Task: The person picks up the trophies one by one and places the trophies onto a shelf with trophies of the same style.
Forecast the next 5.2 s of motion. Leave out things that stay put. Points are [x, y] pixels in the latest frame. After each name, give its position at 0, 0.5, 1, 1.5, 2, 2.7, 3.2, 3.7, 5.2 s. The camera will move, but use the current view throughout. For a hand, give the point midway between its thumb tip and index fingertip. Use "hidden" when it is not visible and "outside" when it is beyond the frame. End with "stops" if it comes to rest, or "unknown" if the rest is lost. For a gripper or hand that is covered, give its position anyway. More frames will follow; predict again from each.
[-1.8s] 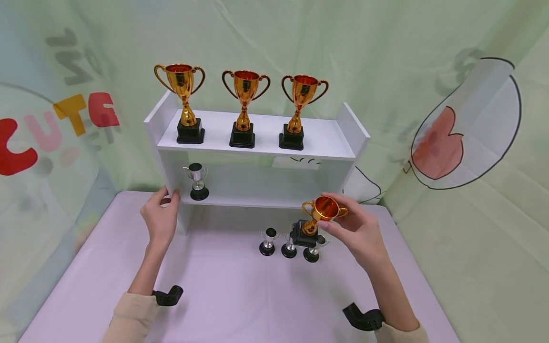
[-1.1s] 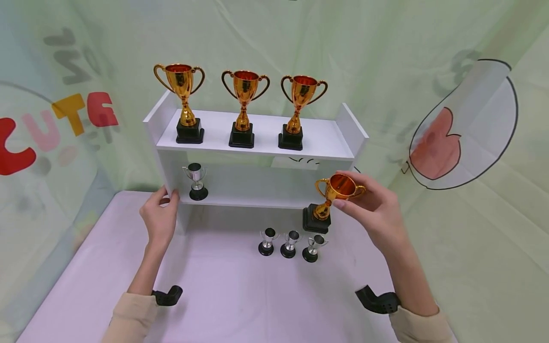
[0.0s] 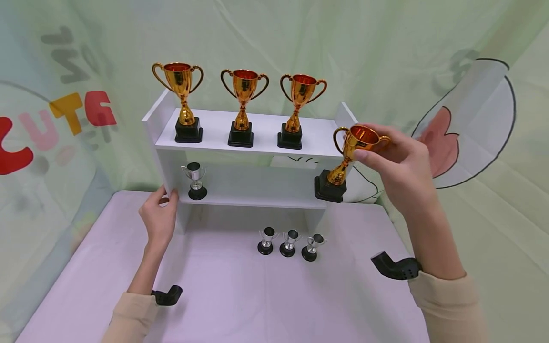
gold trophy with square black base: [347, 161] [350, 142] [348, 128] [343, 117] stops
right hand: [371, 140] [373, 121] [372, 106] [365, 93] [360, 92] [360, 98] [373, 103] [389, 115] [348, 209]

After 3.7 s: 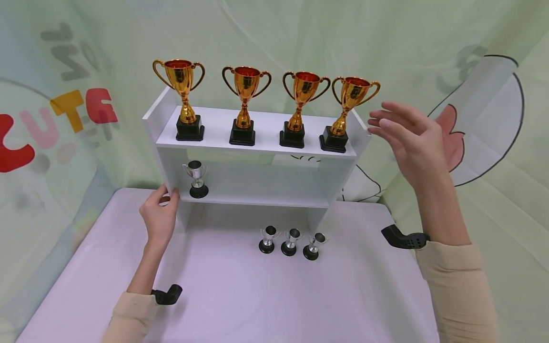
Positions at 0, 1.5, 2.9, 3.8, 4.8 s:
right hand: [394, 113] [350, 209] [335, 237] [327, 240] [332, 243]

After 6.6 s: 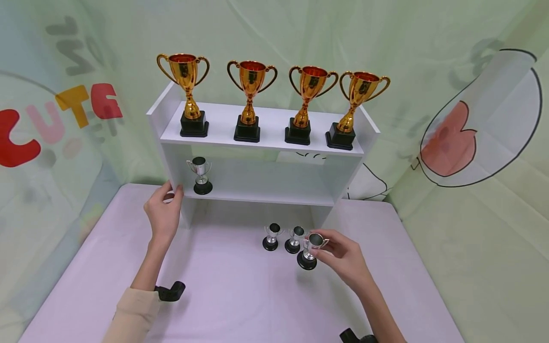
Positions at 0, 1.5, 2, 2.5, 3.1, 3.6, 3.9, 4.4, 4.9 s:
small silver trophy with round black base: [311, 251] [273, 233] [261, 223] [253, 205] [246, 190] [239, 183] stops
right hand: [325, 243] [284, 224] [272, 214] [264, 194] [255, 181] [250, 173] stops

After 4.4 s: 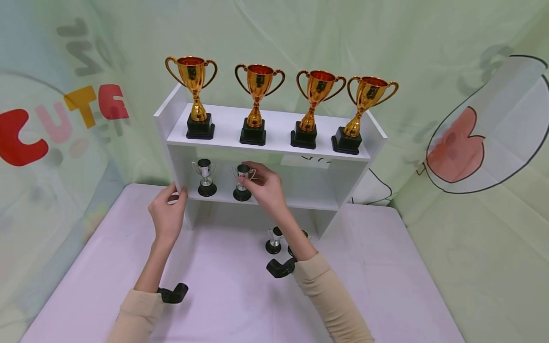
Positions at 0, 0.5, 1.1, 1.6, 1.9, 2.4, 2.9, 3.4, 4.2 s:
right hand: [254, 172] [253, 172] [259, 176] [270, 185] [276, 194] [297, 214] [311, 227] [313, 234] [313, 236]

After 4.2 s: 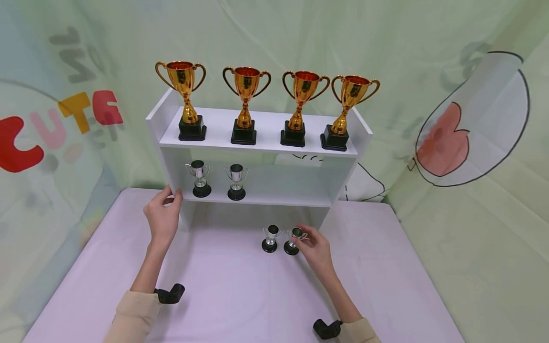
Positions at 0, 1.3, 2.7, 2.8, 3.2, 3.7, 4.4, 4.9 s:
small silver trophy with round black base: [294, 241] [295, 242] [296, 237] [297, 237] [295, 234] [291, 228] [282, 214] [279, 204]
right hand: [307, 233] [307, 234] [309, 229] [309, 229] [308, 226] [304, 219] [295, 205] [291, 196]

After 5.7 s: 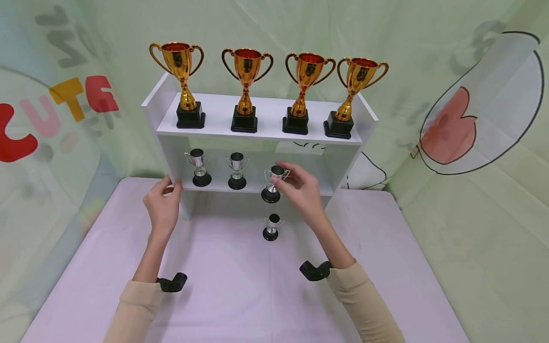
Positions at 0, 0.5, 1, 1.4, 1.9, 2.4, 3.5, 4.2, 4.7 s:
small silver trophy with round black base: [274, 184] [273, 177] stops
right hand: [286, 172] [285, 165] [283, 162] [284, 163] [296, 171] [302, 189] [289, 219] stops

